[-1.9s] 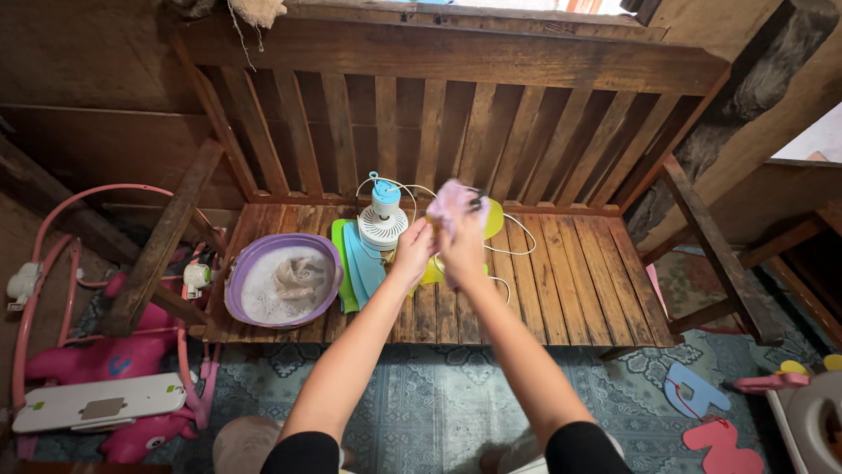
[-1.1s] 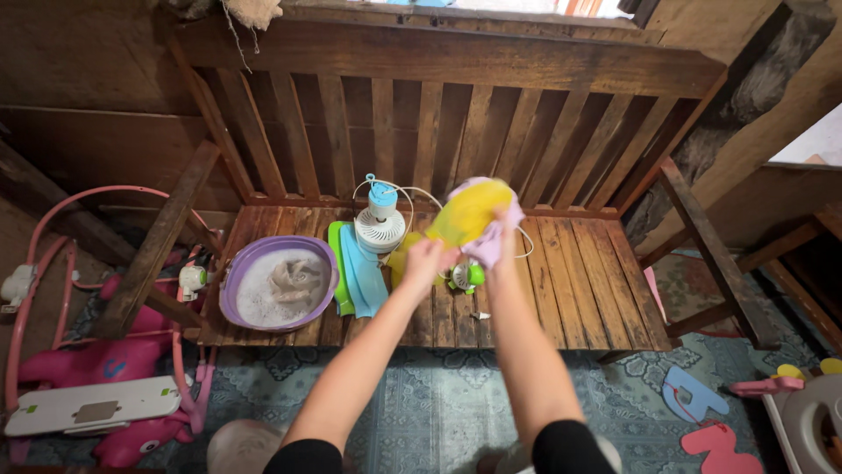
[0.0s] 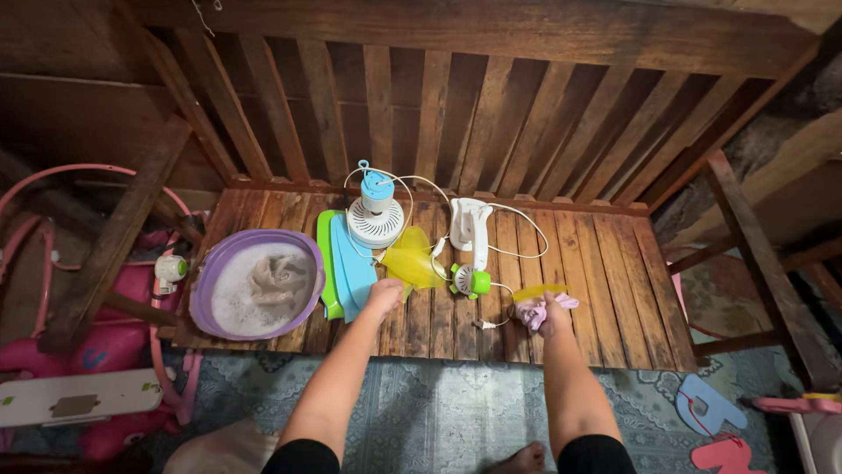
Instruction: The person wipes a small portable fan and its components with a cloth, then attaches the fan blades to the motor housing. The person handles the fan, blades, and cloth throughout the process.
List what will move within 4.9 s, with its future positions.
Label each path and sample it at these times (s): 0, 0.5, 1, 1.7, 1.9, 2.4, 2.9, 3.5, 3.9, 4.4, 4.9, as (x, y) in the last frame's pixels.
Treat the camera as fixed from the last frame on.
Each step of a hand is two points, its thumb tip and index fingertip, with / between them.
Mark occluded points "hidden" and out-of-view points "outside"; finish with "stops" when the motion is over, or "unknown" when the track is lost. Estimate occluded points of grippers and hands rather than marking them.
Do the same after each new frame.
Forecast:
lilac cloth: (539, 309) (588, 297) (483, 256) (479, 218) (446, 221) (473, 218) (502, 213) (473, 214) (507, 215) (494, 235) (516, 229)
yellow fan blade: (412, 267) (409, 271) (432, 233) (431, 252) (454, 248) (440, 255) (444, 249) (432, 249) (446, 251) (460, 257) (465, 242)
left hand: (403, 285)/(403, 280) (400, 268)/(400, 264) (412, 258)/(410, 245) (410, 250)/(420, 248) (416, 252)/(428, 244) (414, 247)/(427, 244) (408, 241)/(423, 238) (413, 242)/(428, 237) (411, 247)/(424, 244) (423, 268)/(434, 251) (419, 246)/(432, 235)
right hand: (544, 285)/(540, 283) (590, 287)/(612, 286) (495, 240)/(468, 247) (451, 245)/(484, 221) (434, 248)/(450, 222) (469, 243)/(478, 224) (482, 235)/(491, 210) (452, 241)/(457, 221) (492, 228)/(505, 204) (512, 209)/(498, 208) (502, 224)/(502, 205)

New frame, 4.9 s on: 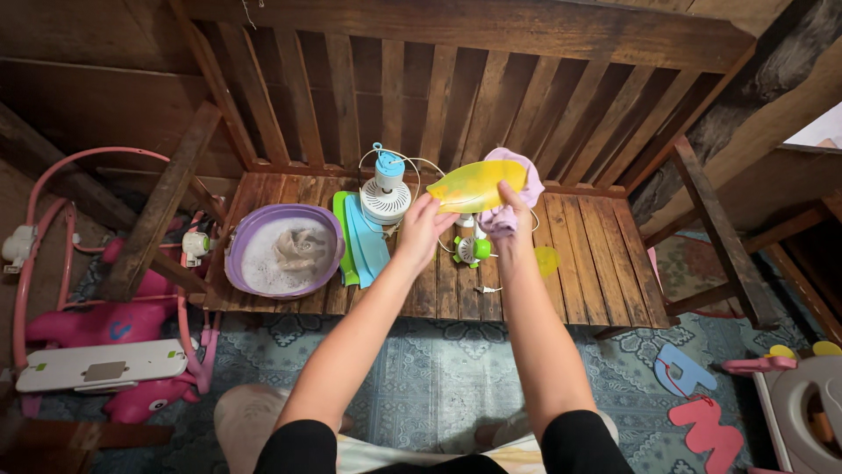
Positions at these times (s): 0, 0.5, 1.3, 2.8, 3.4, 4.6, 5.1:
lilac cloth: (513, 188) (457, 166) (448, 176) (493, 169) (498, 175) (546, 281) (572, 271)
yellow fan blade: (476, 186) (467, 179) (492, 195) (450, 193) (454, 193) (532, 252) (524, 265)
left hand: (435, 199)/(445, 192) (432, 204)/(439, 193) (439, 204)/(444, 196) (415, 197)/(428, 191) (420, 198)/(435, 191) (416, 262)/(414, 256) (424, 266)/(430, 246)
right hand: (502, 182)/(502, 170) (452, 186)/(462, 168) (437, 198)/(441, 183) (481, 182)/(491, 166) (483, 184)/(493, 165) (568, 262)/(560, 267) (588, 258)/(583, 260)

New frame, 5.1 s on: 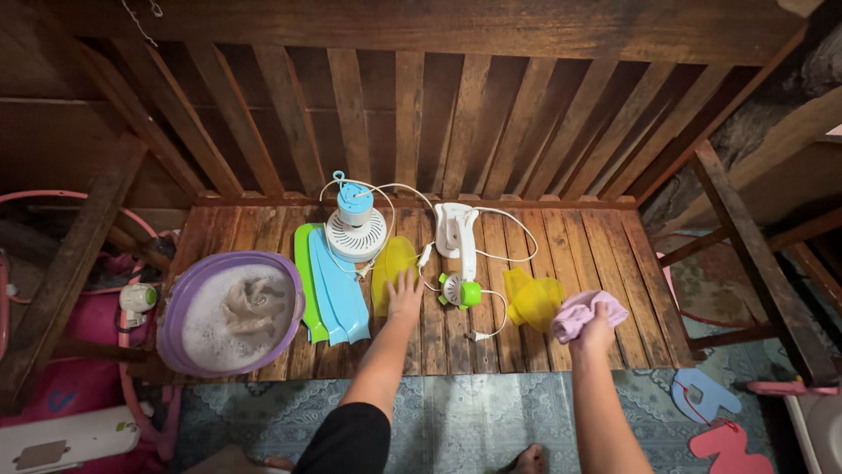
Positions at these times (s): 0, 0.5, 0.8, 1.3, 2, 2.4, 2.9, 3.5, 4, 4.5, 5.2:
lilac cloth: (585, 312) (551, 270) (396, 247) (402, 274) (456, 247) (409, 258) (422, 260) (517, 267) (511, 224) (476, 237) (450, 223)
yellow fan blade: (396, 267) (389, 253) (438, 233) (447, 263) (419, 268) (454, 256) (456, 254) (457, 252) (444, 237) (434, 258) (458, 247)
left hand: (411, 306)/(418, 281) (385, 261)/(387, 242) (389, 257)/(394, 248) (388, 283)/(396, 258) (387, 278)/(400, 263) (394, 272)/(403, 252) (394, 275)/(406, 259) (398, 326)/(409, 283) (403, 255)/(414, 247) (404, 266)/(417, 261) (406, 255)/(417, 252)
right hand: (604, 297)/(598, 297) (574, 261)/(561, 246) (395, 283)/(387, 258) (401, 302)/(386, 282) (451, 278)/(436, 252) (414, 297)/(397, 267) (421, 301)/(405, 273) (507, 246)/(489, 242) (504, 228)/(511, 227) (449, 259)/(448, 238) (440, 258)/(439, 232)

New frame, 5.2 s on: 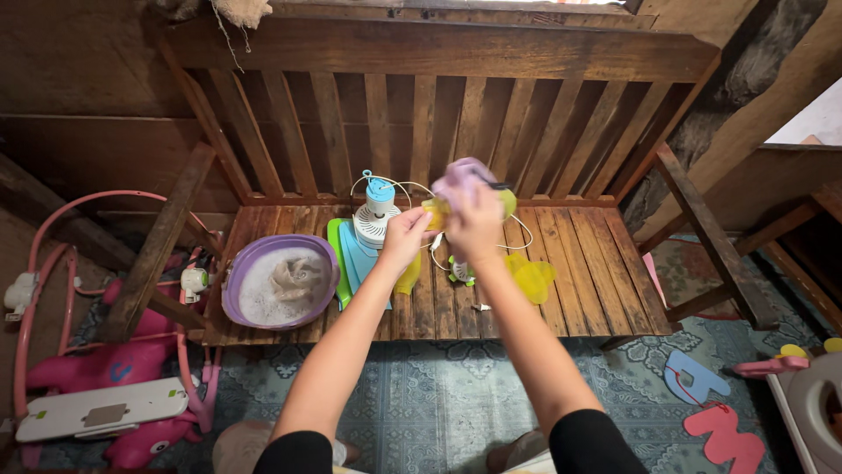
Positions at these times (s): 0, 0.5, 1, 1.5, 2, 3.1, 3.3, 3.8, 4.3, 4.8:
lilac cloth: (463, 182) (472, 181) (512, 204) (433, 201) (432, 207) (546, 246) (552, 275) (549, 295) (562, 270) (532, 266)
yellow fan blade: (467, 208) (449, 215) (463, 208) (473, 201) (468, 207) (510, 217) (538, 249) (524, 293) stops
yellow fan blade: (409, 273) (409, 273) (409, 273) (409, 273) (409, 273) (409, 273) (409, 273) (409, 273) (409, 253) (408, 254)
left hand: (429, 214)/(437, 213) (432, 224)/(441, 218) (419, 218)/(436, 213) (422, 217)/(428, 208) (417, 221)/(426, 216) (430, 225)/(436, 224) (417, 253)/(417, 253) (412, 285)/(404, 280) (418, 278)/(400, 256) (399, 260)/(399, 264)
right hand: (456, 207)/(455, 187) (464, 197)/(471, 183) (496, 202)/(500, 194) (427, 226)/(427, 210) (430, 235)/(427, 213) (536, 229)/(527, 229) (552, 257)/(545, 257) (569, 275)/(576, 283) (579, 258)/(577, 257) (547, 255)/(543, 254)

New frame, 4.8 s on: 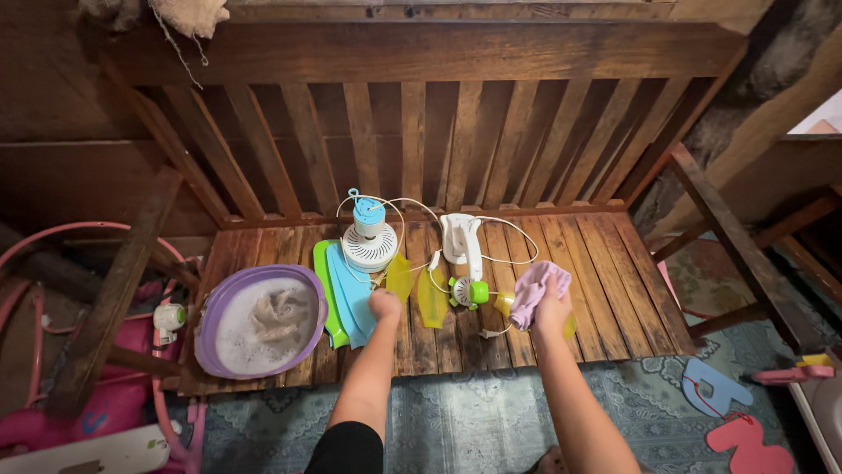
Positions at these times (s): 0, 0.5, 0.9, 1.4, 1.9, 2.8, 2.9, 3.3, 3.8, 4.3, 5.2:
lilac cloth: (537, 288) (452, 287) (497, 301) (416, 247) (418, 249) (464, 232) (426, 245) (464, 233) (524, 239) (482, 286) (483, 216)
yellow fan blade: (399, 278) (427, 262) (427, 334) (466, 273) (458, 278) (425, 293) (459, 284) (430, 291) (419, 284) (433, 337) (435, 289)
left hand: (389, 285)/(389, 289) (424, 291)/(427, 285) (389, 272)/(407, 271) (408, 256)/(414, 244) (401, 262)/(411, 249) (408, 268)/(421, 259) (406, 262)/(419, 252) (412, 271)/(420, 262) (376, 261)/(387, 252) (394, 274)/(414, 271) (411, 262)/(423, 251)
right hand: (553, 276)/(548, 274) (443, 273)/(444, 258) (471, 304)/(452, 284) (407, 283)/(403, 263) (421, 279)/(418, 257) (453, 253)/(469, 226) (425, 272)/(427, 247) (455, 253)/(468, 226) (522, 220)/(531, 217) (465, 301)/(447, 276) (464, 230)/(475, 215)

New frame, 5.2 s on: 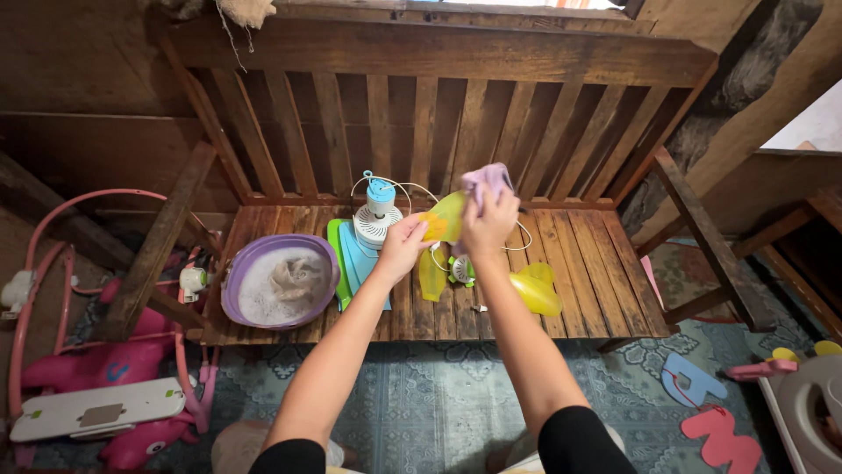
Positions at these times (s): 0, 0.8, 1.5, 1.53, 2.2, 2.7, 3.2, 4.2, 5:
lilac cloth: (487, 184) (472, 181) (495, 191) (485, 191) (442, 204) (436, 207) (500, 251) (542, 276) (478, 205)
yellow fan blade: (450, 216) (445, 221) (448, 214) (446, 215) (483, 215) (474, 216) (489, 218) (536, 253) (535, 255)
yellow fan blade: (432, 273) (432, 273) (432, 273) (432, 273) (432, 273) (432, 273) (432, 273) (423, 265) (440, 226)
left hand: (424, 224)/(435, 217) (426, 228)/(436, 219) (418, 224)/(429, 219) (420, 223)/(431, 219) (426, 223)/(435, 217) (424, 227)/(433, 223) (475, 252)/(485, 236) (406, 270)/(405, 272) (416, 237)/(425, 233)
right hand: (471, 197)/(480, 183) (465, 202)/(464, 187) (480, 205)/(484, 184) (469, 210)/(473, 189) (438, 227)/(438, 207) (432, 230)/(430, 214) (498, 230)/(498, 222) (555, 258)/(548, 261) (466, 220)/(470, 202)

